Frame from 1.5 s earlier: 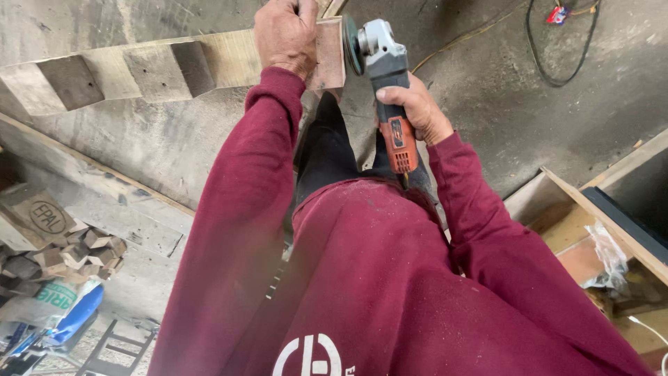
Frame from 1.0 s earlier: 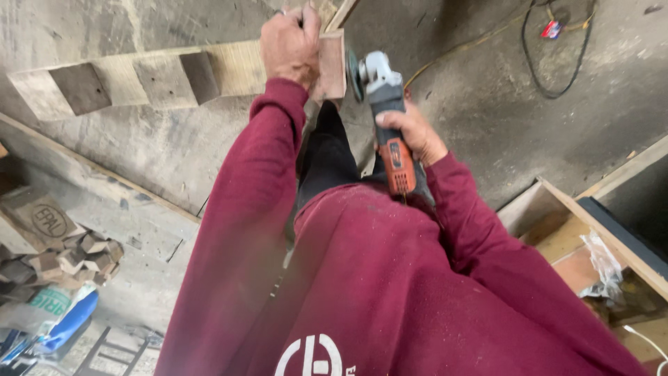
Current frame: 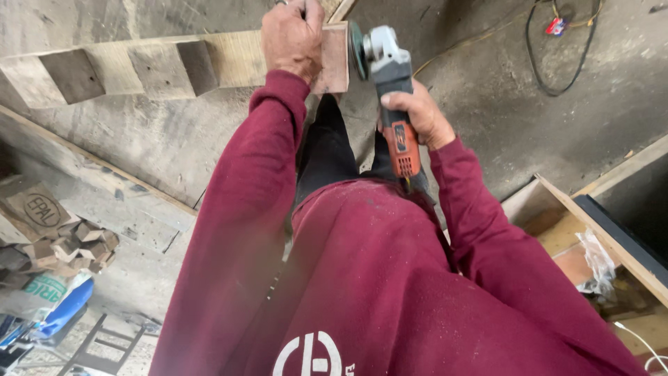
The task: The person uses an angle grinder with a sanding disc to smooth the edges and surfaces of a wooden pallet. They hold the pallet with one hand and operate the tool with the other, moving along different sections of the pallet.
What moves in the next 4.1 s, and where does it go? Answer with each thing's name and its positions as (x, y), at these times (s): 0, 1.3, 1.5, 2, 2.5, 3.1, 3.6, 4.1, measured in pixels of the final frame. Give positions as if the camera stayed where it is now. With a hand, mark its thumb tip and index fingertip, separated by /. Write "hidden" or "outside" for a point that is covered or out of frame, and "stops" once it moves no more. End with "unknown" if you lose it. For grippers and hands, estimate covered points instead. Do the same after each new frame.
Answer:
orange and grey angle grinder: (394, 94) (390, 105) (416, 83) (431, 67) (400, 78) (356, 86) (307, 81) (299, 86)
pale pallet board with three sanded blocks: (174, 67) (159, 15) (134, 43) (134, 43) (134, 43) (237, 44) (160, 66) (177, 50)
left hand: outside/(312, 22) outside (329, 27)/(319, 9) (384, 152)/(395, 124) (362, 159)/(351, 118) (288, 45)/outside (240, 43)/(188, 30) (212, 22)/(180, 17)
right hand: (389, 99)/(385, 89) (384, 104)/(385, 92) (407, 87)/(405, 80) (442, 56)/(427, 59) (394, 79)/(390, 73) (344, 101)/(347, 86) (295, 89)/(302, 78) (281, 94)/(294, 86)

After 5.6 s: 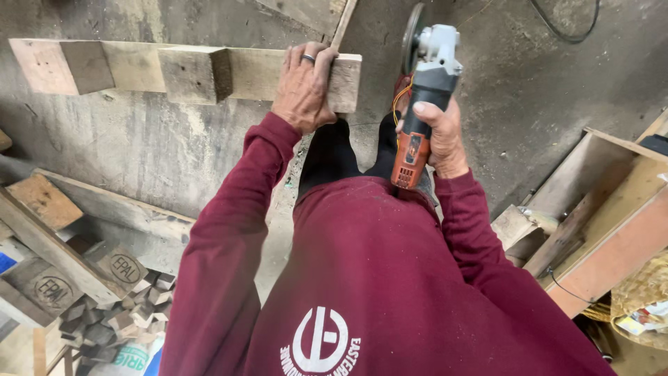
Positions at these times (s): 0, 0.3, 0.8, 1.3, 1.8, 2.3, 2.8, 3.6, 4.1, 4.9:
orange and grey angle grinder: (428, 99) (433, 85) (452, 84) (427, 104) (420, 110) (418, 101) (420, 97) (421, 82) (423, 91) (420, 105)
pale pallet board with three sanded blocks: (195, 73) (220, 58) (220, 58) (231, 24) (231, 11) (230, 19) (230, 18) (230, 19) (235, 11) (243, 2)
left hand: (337, 106)/(334, 42) (393, 175)/(413, 121) (411, 171)/(428, 143) outside/(358, 6) outside/(360, 1) outside/(349, 11) outside/(348, 6) outside/(349, 8) outside/(355, 3) outside
right hand: (420, 107)/(415, 93) (430, 84)/(418, 84) (445, 83)/(439, 77) (419, 108)/(417, 92) (414, 109)/(410, 98) (411, 105)/(409, 93) (413, 98)/(410, 86) (417, 79)/(412, 78) (418, 90)/(413, 85) (414, 107)/(411, 97)

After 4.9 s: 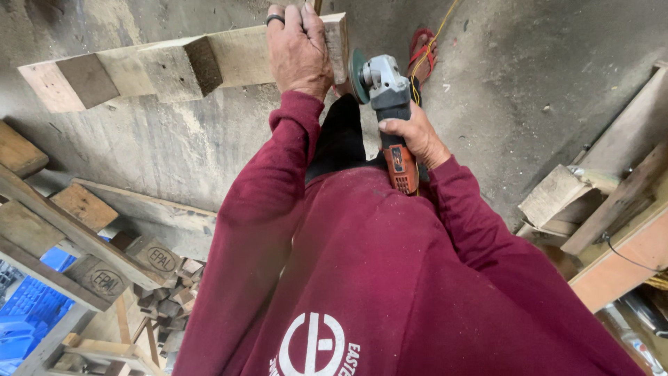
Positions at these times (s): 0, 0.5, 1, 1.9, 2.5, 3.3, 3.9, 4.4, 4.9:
orange and grey angle grinder: (392, 117) (396, 102) (406, 106) (405, 95) (409, 82) (407, 80) (410, 78) (411, 75) (411, 98)
pale pallet board with three sanded blocks: (183, 68) (183, 62) (180, 65) (186, 74) (184, 74) (180, 68) (178, 65) (171, 62) (174, 42)
left hand: (306, 6)/(302, 21) (308, 6)/(304, 21) (300, 2)/(300, 15) (295, 9)/(299, 26) (298, 10)/(301, 27) (298, 7)/(301, 25) (301, 2)/(304, 21) outside/(302, 15) outside/(312, 2)
right hand: (383, 124)/(383, 107) (390, 110)/(390, 92) (398, 106)/(398, 87) (397, 109)/(392, 85) (403, 95)/(396, 70) (403, 85)/(396, 78) (404, 81)/(397, 69) (405, 81)/(396, 60) (407, 92)/(400, 86)

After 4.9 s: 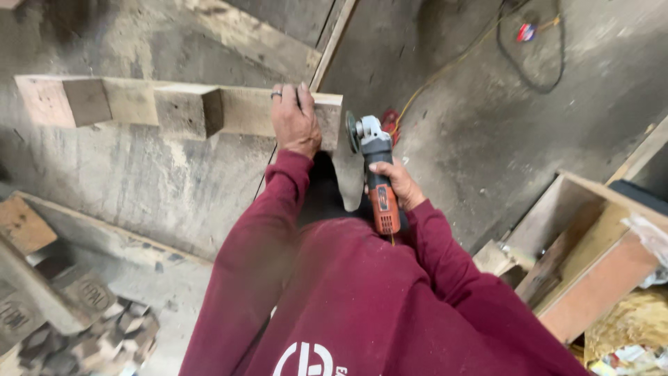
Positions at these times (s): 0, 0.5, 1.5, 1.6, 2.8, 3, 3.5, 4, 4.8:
orange and grey angle grinder: (378, 169) (400, 82) (318, 134) (316, 123) (373, 106) (447, 96) (581, 73) (455, 28) (335, 97)
pale pallet board with three sanded blocks: (190, 109) (168, 109) (168, 109) (168, 109) (195, 146) (264, 74) outside outside outside
left hand: (302, 83)/(300, 93) (367, 173)/(352, 134) (332, 200)/(307, 169) (281, 174)/(249, 152) (240, 139)/(203, 85) (288, 77)/(268, 7) outside (360, 12)/outside (277, 92)/(274, 68)
right hand: (374, 164)/(370, 160) (406, 79)/(385, 80) (313, 133)/(309, 124) (309, 120)/(306, 115) (379, 108)/(355, 106) (457, 97)/(433, 76) (599, 68)/(560, 56) (461, 33)/(432, 18) (329, 94)/(322, 90)

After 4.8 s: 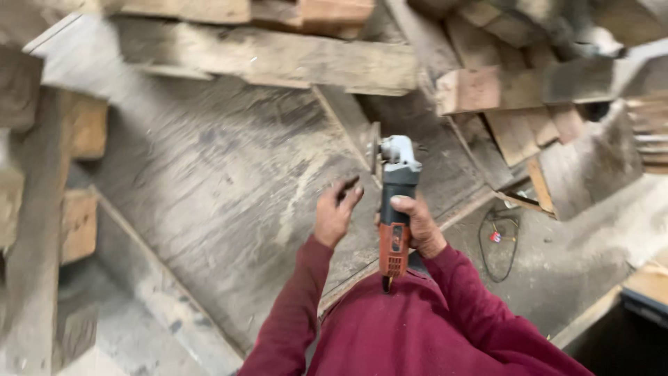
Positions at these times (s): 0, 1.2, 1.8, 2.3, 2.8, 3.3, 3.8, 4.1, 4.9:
orange and grey angle grinder: (397, 204) (459, 215) (461, 169) (463, 187) (432, 198) (423, 190) (398, 178) (382, 185) (403, 195)
brown stained pallet board with three blocks: hidden hidden outside (291, 154) (311, 203) (296, 218) (290, 228) (288, 225) (275, 194)
right hand: (397, 199)/(385, 198) (468, 168)/(450, 152) (464, 166)/(446, 170) (466, 192)/(453, 189) (430, 201)/(420, 198) (421, 196)/(412, 193) (401, 183)/(394, 188) (383, 187)/(382, 191) (403, 195)/(395, 198)

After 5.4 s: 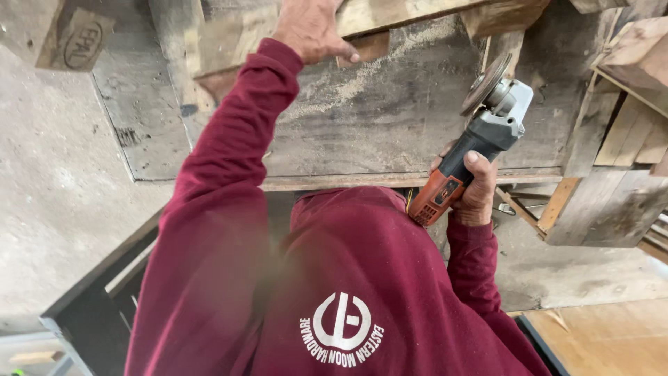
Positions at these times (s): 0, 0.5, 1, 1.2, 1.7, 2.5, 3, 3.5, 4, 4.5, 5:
orange and grey angle grinder: (472, 151) (479, 151) (462, 131) (449, 137) (440, 128) (443, 121) (524, 138) (558, 148) (521, 116) (337, 170) (275, 193)
brown stained pallet board with three blocks: (360, 19) (339, 42) (313, 44) (340, 64) (366, 90) (381, 104) (332, 108) (321, 103) stops
left hand: (359, 63)/(341, 4) (332, 72)/outside (240, 59)/(262, 28) (275, 75)/(295, 53) (355, 131)/(339, 63) (362, 132)/(341, 78) (433, 94)/(402, 13) (448, 49)/outside (461, 104)/(435, 77) (346, 175)/(348, 160) (280, 208)/(277, 183)
right hand: (471, 157)/(454, 146) (480, 153)/(462, 142) (457, 141)/(445, 130) (447, 141)/(437, 134) (440, 131)/(428, 126) (442, 127)/(430, 124) (528, 141)/(504, 136) (559, 150)/(539, 142) (515, 135)/(506, 118) (342, 198)/(344, 163) (285, 230)/(286, 209)

